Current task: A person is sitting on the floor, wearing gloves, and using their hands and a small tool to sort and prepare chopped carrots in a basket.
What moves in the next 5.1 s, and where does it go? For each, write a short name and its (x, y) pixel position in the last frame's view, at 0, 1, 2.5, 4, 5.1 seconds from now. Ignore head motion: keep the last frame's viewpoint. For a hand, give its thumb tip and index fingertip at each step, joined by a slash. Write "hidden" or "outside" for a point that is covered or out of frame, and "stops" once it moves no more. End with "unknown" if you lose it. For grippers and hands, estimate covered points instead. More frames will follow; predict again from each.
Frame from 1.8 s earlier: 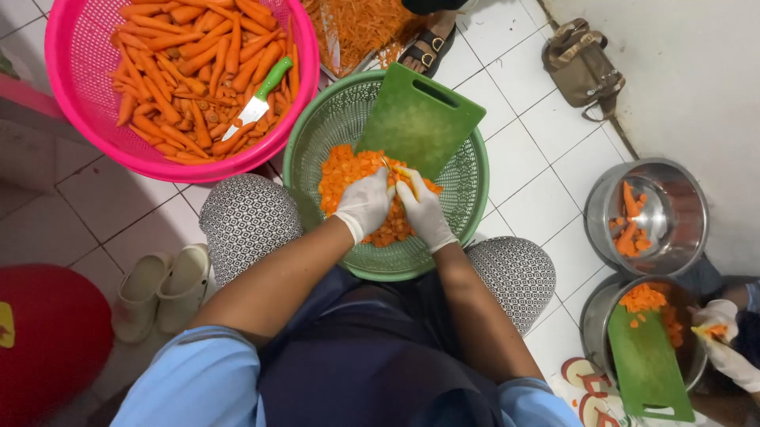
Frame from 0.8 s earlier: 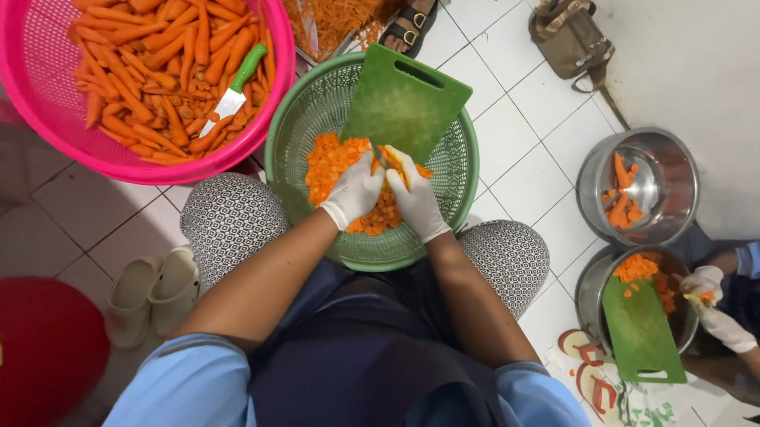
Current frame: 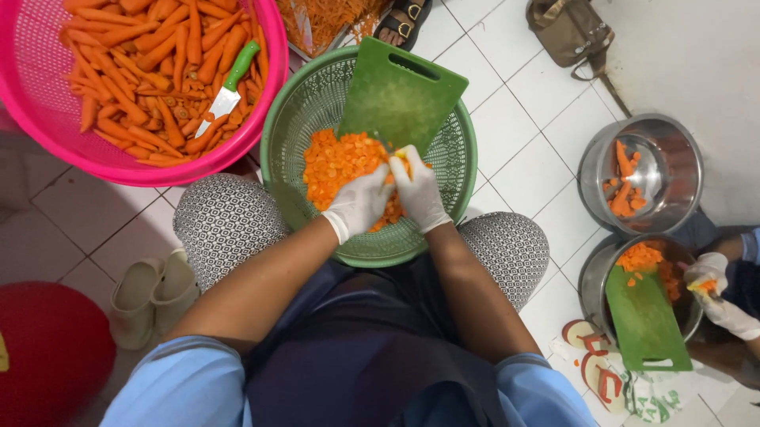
small knife with yellow handle: (398, 158) (385, 156) (385, 157) (376, 157) (385, 162)
left hand: (389, 190)/(389, 177) (386, 179)/(383, 172) (386, 178)/(383, 172) (376, 168)/(374, 168) (384, 185)/(380, 180)
right hand: (392, 162)/(394, 161) (384, 168)/(388, 161) (382, 165)/(385, 165) (381, 171)/(378, 154) (385, 168)/(383, 166)

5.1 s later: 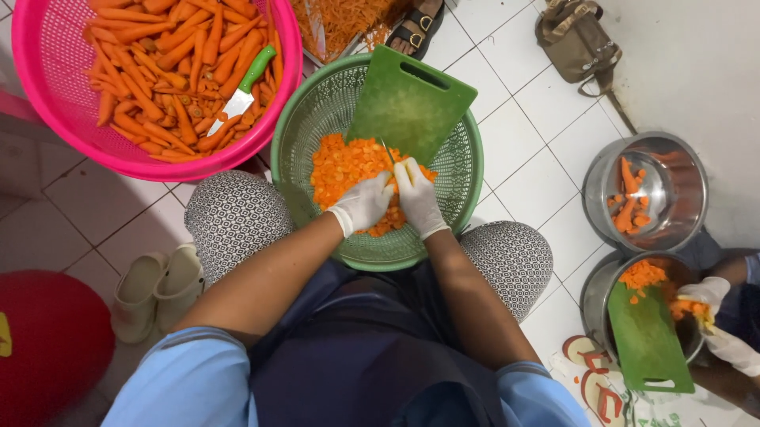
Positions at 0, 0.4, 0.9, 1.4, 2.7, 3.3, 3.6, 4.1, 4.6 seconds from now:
left hand: (393, 187)/(389, 183) (386, 197)/(377, 195) (388, 203)/(379, 203) (389, 207)/(380, 207) (391, 164)/(391, 154) (398, 178)/(394, 167) (389, 172)/(385, 165) (386, 170)/(381, 163) (393, 185)/(388, 179)
right hand: (395, 170)/(393, 168) (395, 180)/(401, 170) (398, 178)/(401, 167) (396, 171)/(405, 171) (396, 170)/(397, 136) (399, 169)/(399, 164) (393, 172)/(391, 158) (390, 168)/(387, 146) (393, 168)/(395, 170)

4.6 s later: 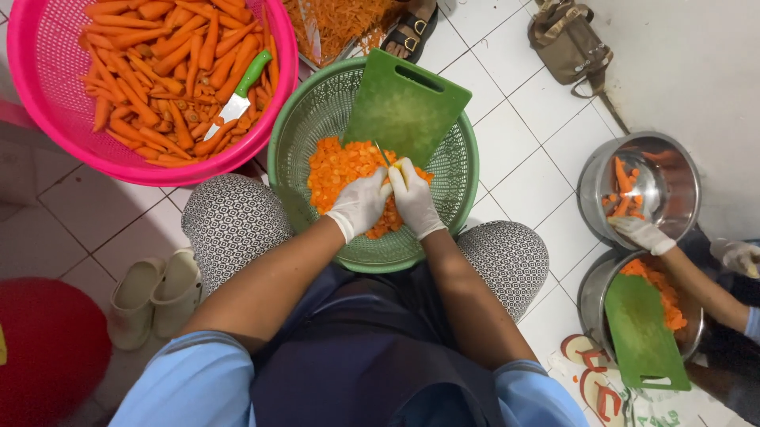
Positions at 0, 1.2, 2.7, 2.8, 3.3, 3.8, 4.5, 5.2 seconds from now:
left hand: (390, 187)/(384, 181) (391, 185)/(387, 181) (386, 179)/(380, 182) (383, 181)/(379, 183) (385, 177)/(380, 178) (388, 200)/(388, 199) (386, 185)/(385, 180) (395, 192)/(387, 195)

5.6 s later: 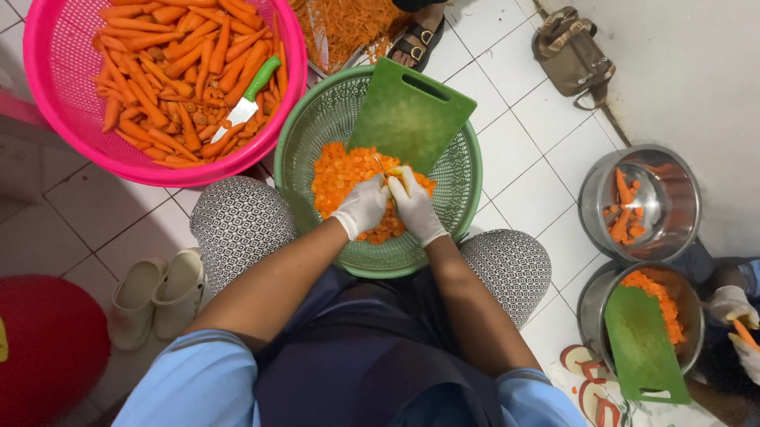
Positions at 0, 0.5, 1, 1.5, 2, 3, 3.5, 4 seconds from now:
left hand: (387, 190)/(383, 191) (383, 188)/(381, 187) (391, 189)/(380, 180) (396, 186)/(381, 176) (395, 176)/(385, 169) (398, 190)/(387, 182) (398, 193)/(382, 180) (393, 173)/(386, 165)
right hand: (388, 178)/(387, 170) (386, 180)/(384, 176) (389, 178)/(391, 177) (397, 185)/(398, 160) (394, 173)/(395, 158) (395, 191)/(395, 174) (399, 188)/(397, 171) (404, 177)/(398, 158)

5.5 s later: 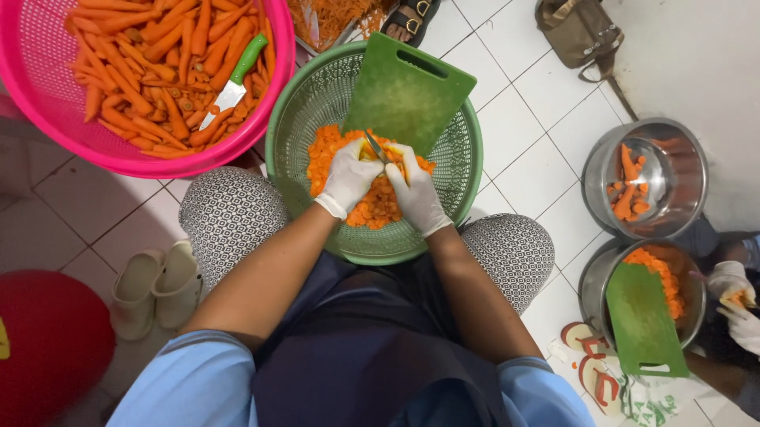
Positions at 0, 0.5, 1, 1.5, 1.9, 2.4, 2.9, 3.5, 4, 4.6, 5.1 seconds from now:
left hand: (383, 165)/(383, 158) (390, 178)/(385, 173) (377, 170)/(377, 163) (383, 170)/(381, 162) (389, 175)/(382, 168) (386, 159)/(378, 153) (389, 164)/(381, 157) (385, 160)/(378, 154) (380, 162)/(377, 154) (383, 166)/(379, 155) (389, 173)/(383, 168)
right hand: (387, 169)/(385, 148) (387, 168)/(390, 170) (384, 177)/(382, 157) (385, 175)/(387, 162) (394, 167)/(392, 162) (389, 173)/(388, 139) (389, 172)/(387, 150) (389, 174)/(387, 146) (386, 174)/(386, 146) (383, 174)/(387, 158) (385, 171)/(389, 169)

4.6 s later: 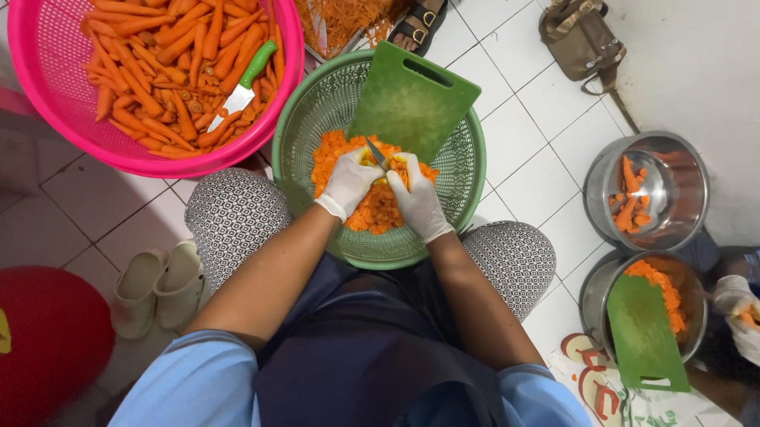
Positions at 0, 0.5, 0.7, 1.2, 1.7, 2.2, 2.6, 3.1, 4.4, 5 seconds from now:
small knife with yellow handle: (381, 159) (385, 160) (387, 160) (383, 163) (381, 172) (373, 187) (375, 186) (377, 184) (416, 143) (407, 158)
short carrot piece: (370, 160) (376, 168) (378, 171) (206, 106) hidden hidden hidden hidden hidden hidden
thick carrot: hidden hidden hidden hidden hidden hidden hidden (206, 62) (408, 160) (396, 173)
left hand: (387, 169)/(384, 158) (392, 176)/(387, 171) (393, 178)/(385, 176) (228, 122)/(223, 114) (189, 78)/(182, 78) (219, 34)/(207, 26) (223, 50)/(217, 43) (213, 66)/(200, 58) (416, 167)/(400, 162) (411, 168)/(397, 182)
right hand: (387, 177)/(391, 161) (389, 174)/(392, 172) (392, 170)/(393, 169) (389, 173)/(391, 171) (390, 179)/(393, 176) (383, 188)/(387, 192) (384, 188)/(387, 188) (379, 190)/(389, 186) (427, 166)/(415, 141) (412, 173)/(403, 175)

